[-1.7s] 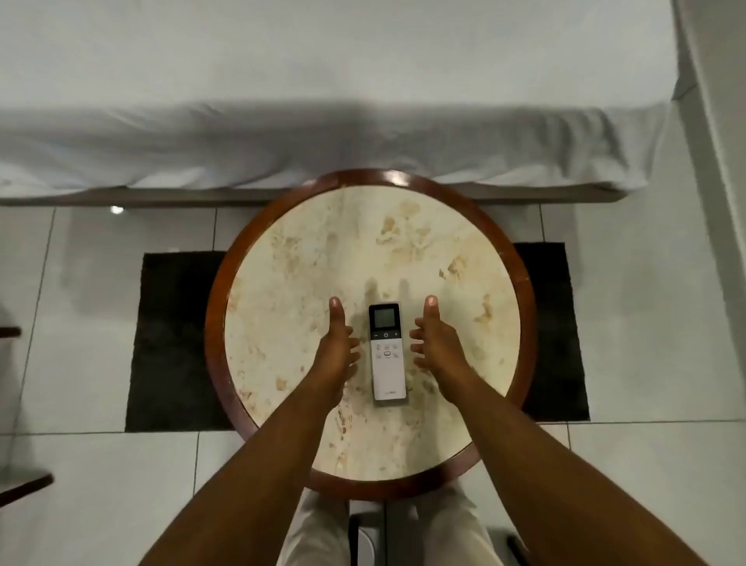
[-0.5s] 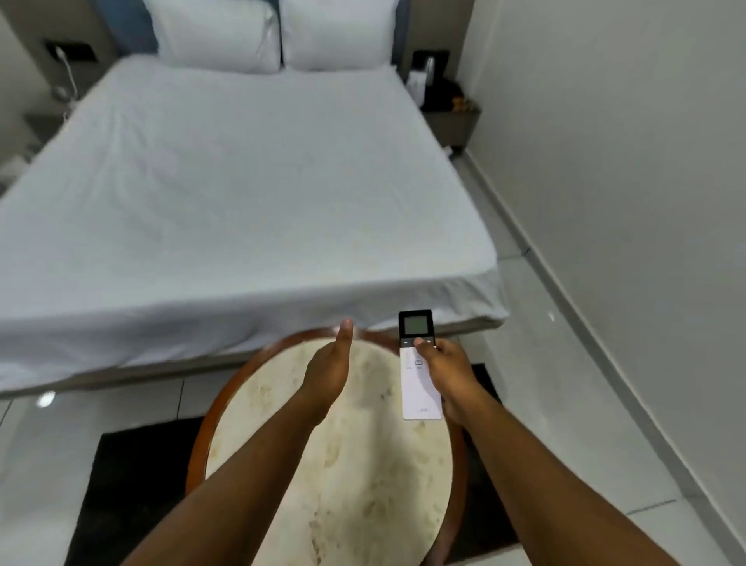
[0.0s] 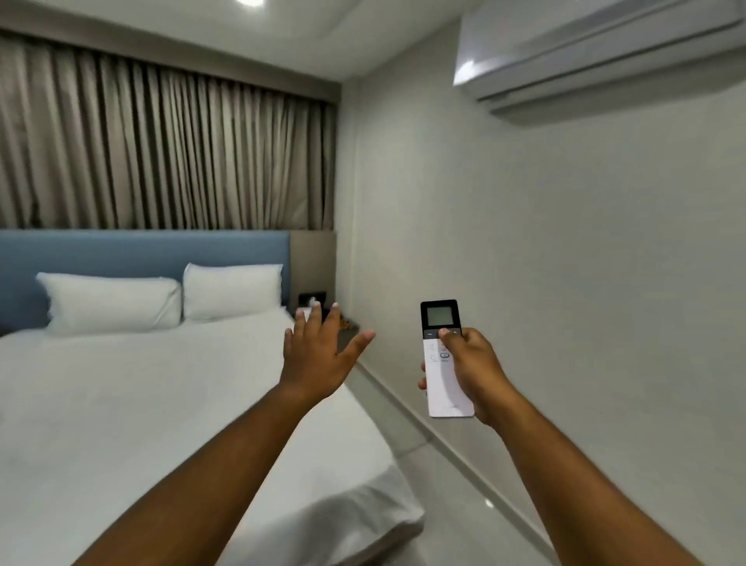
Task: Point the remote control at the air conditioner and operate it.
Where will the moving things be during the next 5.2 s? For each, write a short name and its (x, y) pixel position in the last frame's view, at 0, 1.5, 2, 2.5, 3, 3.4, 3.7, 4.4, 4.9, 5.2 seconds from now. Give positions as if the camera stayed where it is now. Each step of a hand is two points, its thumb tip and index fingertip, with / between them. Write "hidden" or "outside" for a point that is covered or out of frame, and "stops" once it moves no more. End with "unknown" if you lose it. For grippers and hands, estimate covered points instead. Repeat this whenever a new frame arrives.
white and black remote control: (445, 359) outside outside (742, 151) (738, 157) (728, 158) (715, 153) (719, 141) (697, 160) (695, 164)
left hand: (370, 325)/(336, 295) (628, 139)/(562, 43) (618, 139)/(548, 45) (600, 139)/(530, 49) (598, 139)/(526, 54) (604, 136)/(532, 50) (595, 128)/(524, 42) (585, 132)/(516, 44) (572, 144)/(509, 57) (563, 155)/(505, 71)
right hand: (448, 326)/(443, 336) outside outside outside/(731, 117) outside/(725, 127) (726, 126)/(717, 126) (712, 129)/(700, 116) (719, 115)/(704, 105) (698, 135)/(688, 121) (697, 139)/(686, 126)

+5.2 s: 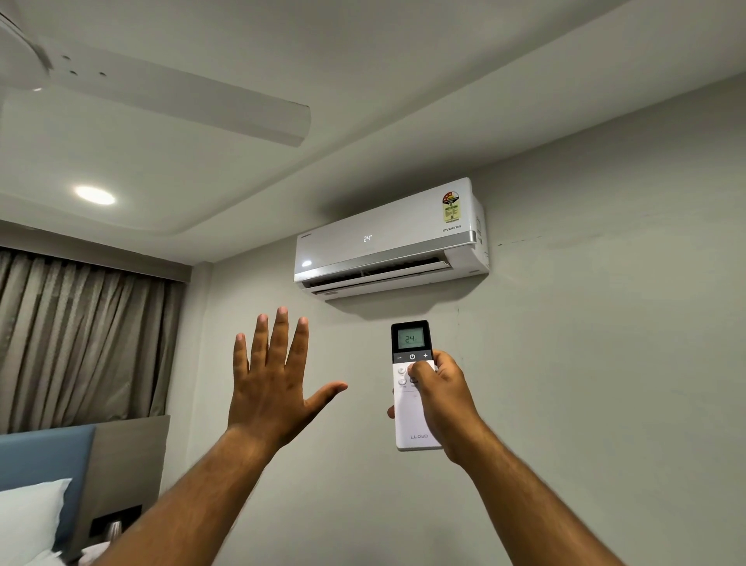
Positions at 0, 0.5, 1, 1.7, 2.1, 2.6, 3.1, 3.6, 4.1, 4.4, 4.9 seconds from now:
white and black remote control: (415, 385) (413, 391) (411, 394) (410, 388) (407, 386) (404, 382) (407, 378) (402, 374) (388, 375) (376, 378) (235, 461)
left hand: (341, 382)/(299, 322) (342, 387)/(302, 328) (341, 389)/(301, 329) (337, 384)/(294, 326) (332, 381)/(287, 322) (324, 381)/(278, 323) (328, 380)/(282, 323) (326, 377)/(280, 320) (319, 377)/(272, 319) (306, 377)/(260, 322) (203, 424)/(223, 444)
right hand: (413, 369)/(408, 358) (412, 375)/(408, 364) (411, 379)/(407, 367) (409, 373)/(405, 359) (407, 369)/(403, 359) (403, 364)/(399, 354) (405, 360)/(401, 352) (400, 356)/(397, 348) (390, 354)/(382, 352) (384, 353)/(371, 361) (255, 426)/(235, 429)

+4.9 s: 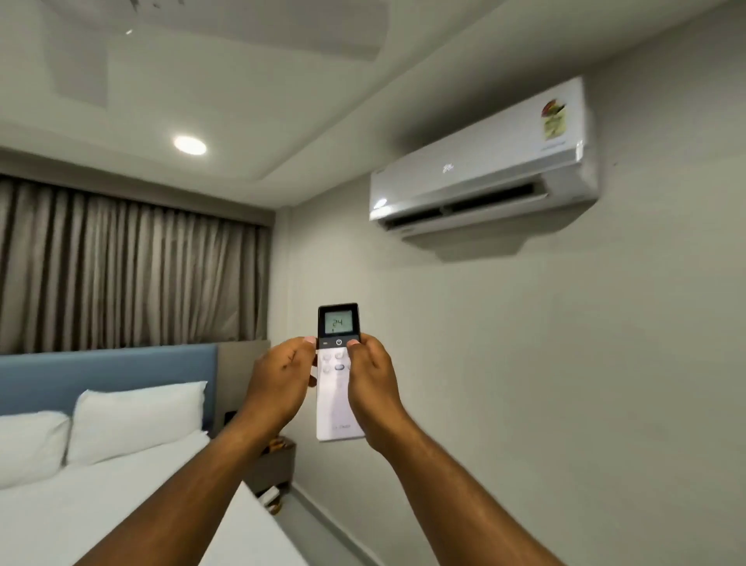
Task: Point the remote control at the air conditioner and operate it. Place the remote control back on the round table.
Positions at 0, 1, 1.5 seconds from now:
white and black remote control: (339, 371) outside outside
left hand: (309, 337)/(327, 355) outside outside
right hand: (354, 342)/(337, 343) outside outside

